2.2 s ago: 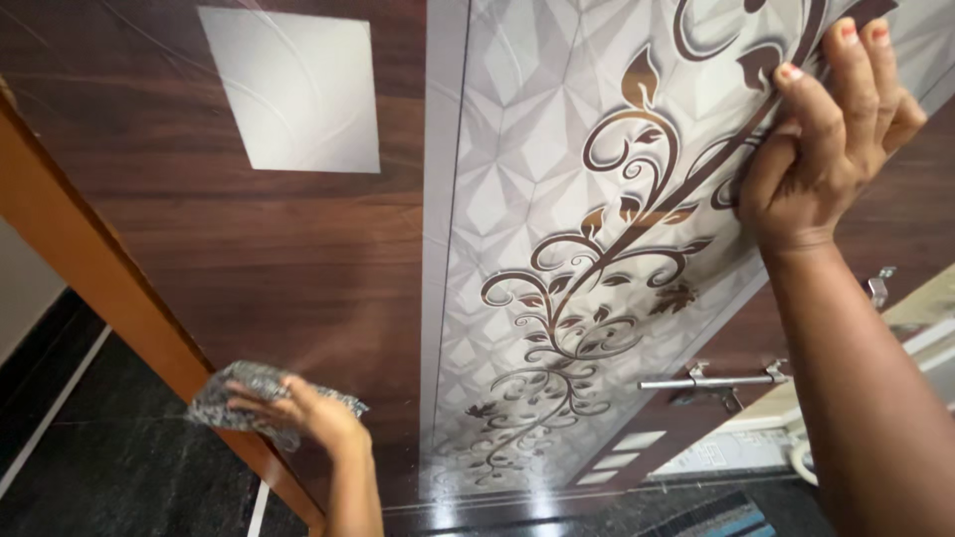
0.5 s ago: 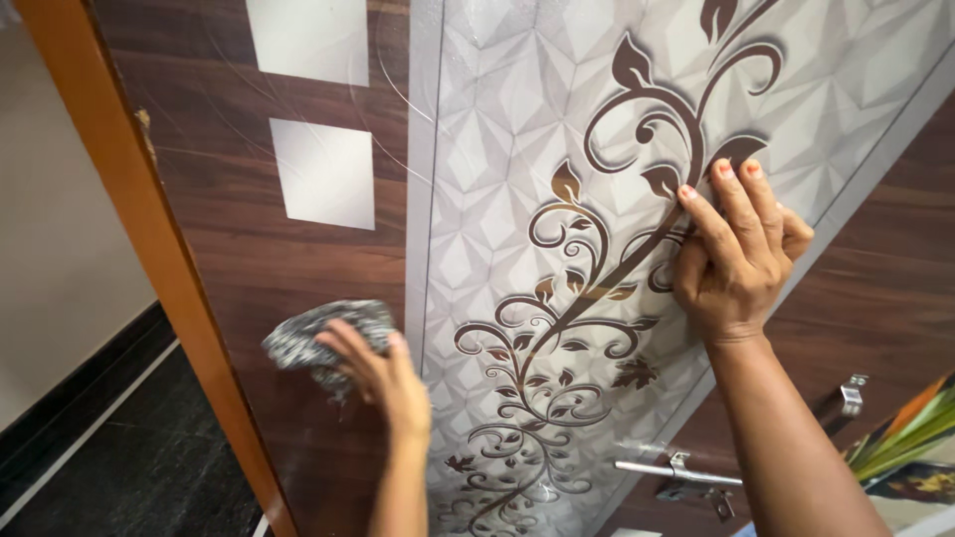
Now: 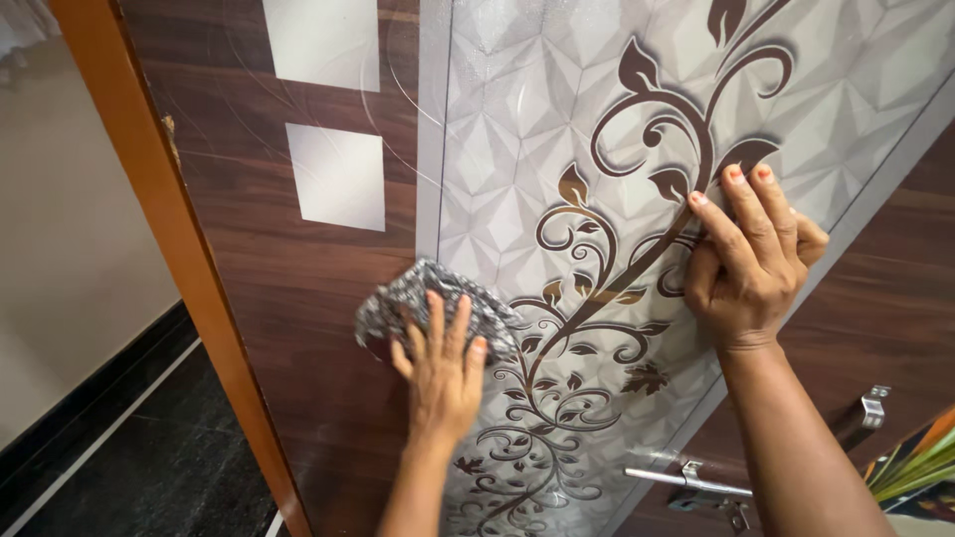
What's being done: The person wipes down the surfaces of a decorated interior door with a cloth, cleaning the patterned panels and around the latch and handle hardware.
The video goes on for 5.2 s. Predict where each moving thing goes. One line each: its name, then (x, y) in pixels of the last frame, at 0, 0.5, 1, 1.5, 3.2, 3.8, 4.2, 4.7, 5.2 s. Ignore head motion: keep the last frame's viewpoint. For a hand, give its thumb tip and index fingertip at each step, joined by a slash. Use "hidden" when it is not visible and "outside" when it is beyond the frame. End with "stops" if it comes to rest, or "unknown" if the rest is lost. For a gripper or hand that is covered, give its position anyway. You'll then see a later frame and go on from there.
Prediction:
grey speckled cleaning cloth: (430, 316) (268, 287) (320, 410) (366, 393) (369, 449) (316, 340) (435, 380) (423, 458) (499, 438)
left hand: (480, 342)/(463, 297) (316, 290)/(269, 265) (327, 402)/(286, 400) (391, 379)/(344, 377) (412, 465)/(382, 460) (342, 327)/(294, 332) (479, 398)/(445, 370) (467, 449)/(425, 444) (476, 422)/(498, 409)

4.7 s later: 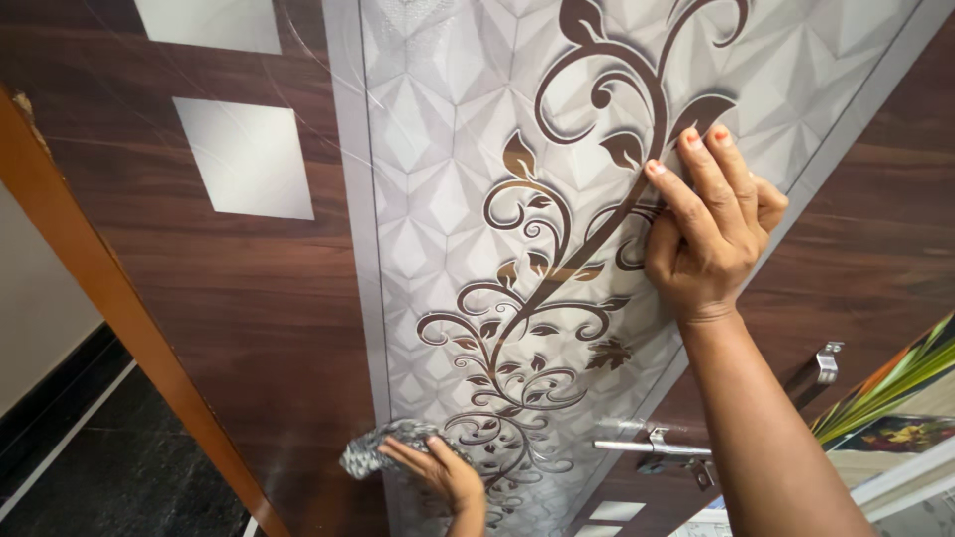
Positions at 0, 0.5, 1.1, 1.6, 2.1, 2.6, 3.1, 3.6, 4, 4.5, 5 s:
grey speckled cleaning cloth: (388, 449) (466, 422) (508, 385) (504, 436) (460, 460) (493, 386) (550, 377) (626, 402) (495, 433) (390, 392) (486, 433)
left hand: (434, 435)/(390, 434) (441, 408)/(464, 392) (480, 369)/(520, 347) (494, 421)/(479, 446) (461, 435)/(467, 453) (491, 370)/(486, 373) (594, 403)/(564, 360) (637, 436)/(668, 405) (511, 451)/(532, 418) (441, 399)/(397, 376) (512, 454)/(508, 418)

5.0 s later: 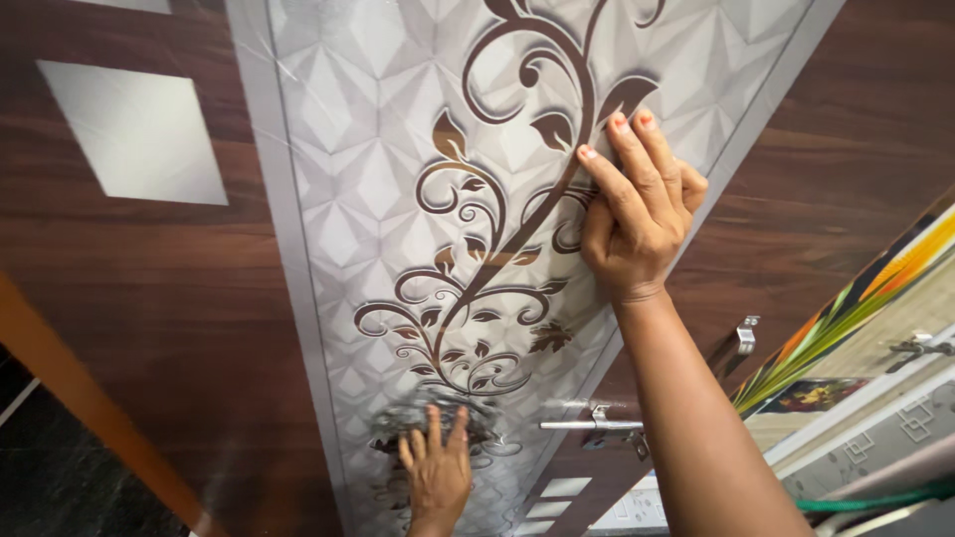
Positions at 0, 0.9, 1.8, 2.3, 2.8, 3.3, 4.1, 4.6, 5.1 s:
grey speckled cleaning cloth: (436, 424) (448, 456) (450, 416) (442, 424) (440, 425) (439, 423) (448, 424) (463, 421) (554, 372)
left hand: (463, 442)/(458, 407) (441, 498)/(468, 459) (465, 435)/(477, 398) (456, 441)/(467, 403) (454, 443)/(466, 405) (454, 445)/(466, 406) (459, 452)/(471, 409) (428, 389)/(428, 361) (434, 331)/(422, 298)
right hand: (613, 188)/(586, 148) (615, 190)/(584, 155) (539, 453)/(527, 432) (496, 485)/(524, 430) (490, 478)/(522, 428) (487, 489)/(508, 434) (473, 462)/(479, 441) (470, 449)/(508, 397) (531, 400)/(554, 352)

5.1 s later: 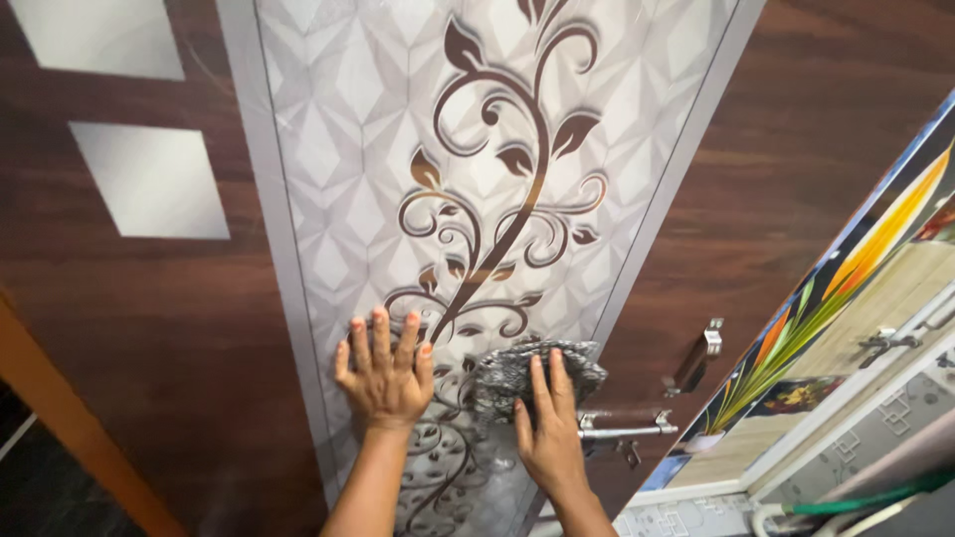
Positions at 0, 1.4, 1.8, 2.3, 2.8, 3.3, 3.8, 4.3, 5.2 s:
grey speckled cleaning cloth: (537, 376) (642, 371) (723, 284) (732, 250) (641, 239) (692, 150) (505, 268) (593, 63) (645, 50)
left hand: (424, 344)/(412, 313) (426, 351)/(413, 316) (427, 352)/(413, 318) (429, 354)/(415, 321) (428, 357)/(415, 324) (423, 351)/(410, 318) (442, 257)/(431, 220) (439, 141)/(436, 65) (442, 143)/(439, 60)
right hand: (518, 404)/(536, 357) (606, 388)/(636, 346) (677, 299)/(732, 256) (684, 258)/(753, 245) (595, 266)/(608, 223) (622, 184)/(663, 124) (470, 316)/(459, 271) (534, 115)/(543, 38) (586, 73)/outside

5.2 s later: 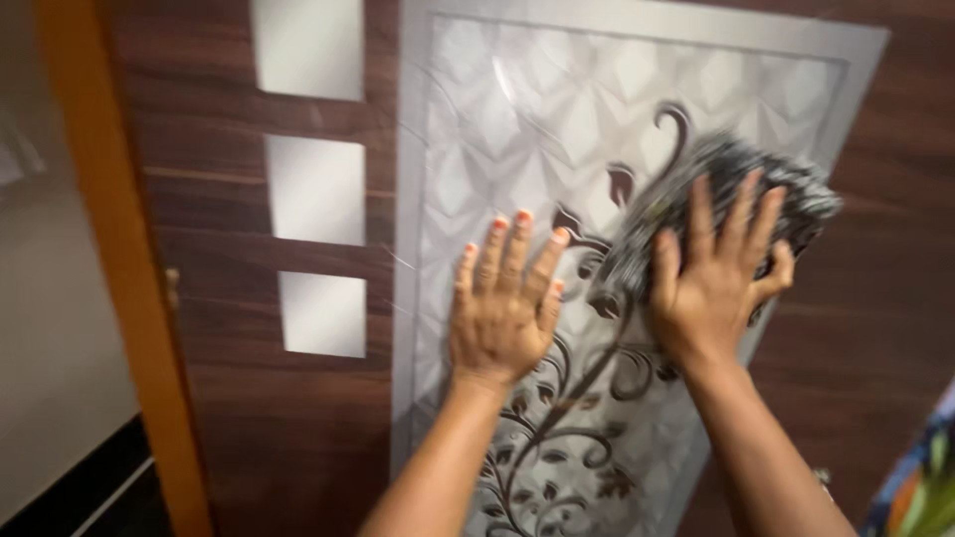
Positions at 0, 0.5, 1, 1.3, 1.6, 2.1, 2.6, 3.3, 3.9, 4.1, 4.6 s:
grey speckled cleaning cloth: (719, 216) (727, 186) outside outside (836, 64) (815, 61) outside (900, 171) (809, 229) (884, 131) outside
left hand: (558, 283)/(559, 228) (553, 290)/(553, 237) (549, 284)/(548, 232) (546, 281)/(547, 230) (547, 281)/(546, 232) (548, 284)/(547, 235) (548, 282)/(547, 234) (547, 286)/(538, 235) (559, 299)/(537, 242) (554, 301)/(537, 248) (551, 299)/(540, 250)
right hand: (671, 232)/(714, 179) (653, 224)/(673, 166) outside outside (780, 61)/outside (752, 69)/outside outside (822, 207)/(877, 150) (739, 256)/(776, 202) (810, 161)/(861, 100) (954, 207)/outside

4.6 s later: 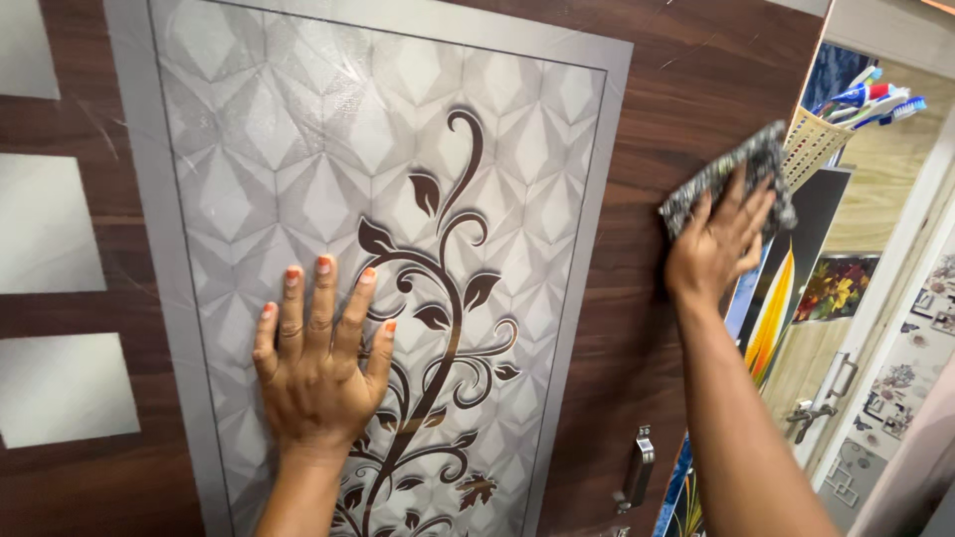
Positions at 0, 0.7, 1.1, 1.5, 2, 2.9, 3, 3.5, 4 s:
grey speckled cleaning cloth: (731, 194) (615, 296) (630, 209) (713, 174) (640, 265) (722, 60) (739, 56) (783, 61) (627, 61)
right hand: (705, 198)/(741, 165) (563, 308)/(617, 274) (575, 214)/(614, 166) (673, 167)/(720, 131) (604, 260)/(652, 228) (679, 64)/(724, 6) (700, 56)/(747, 1) (756, 58)/(808, 25) (579, 52)/outside

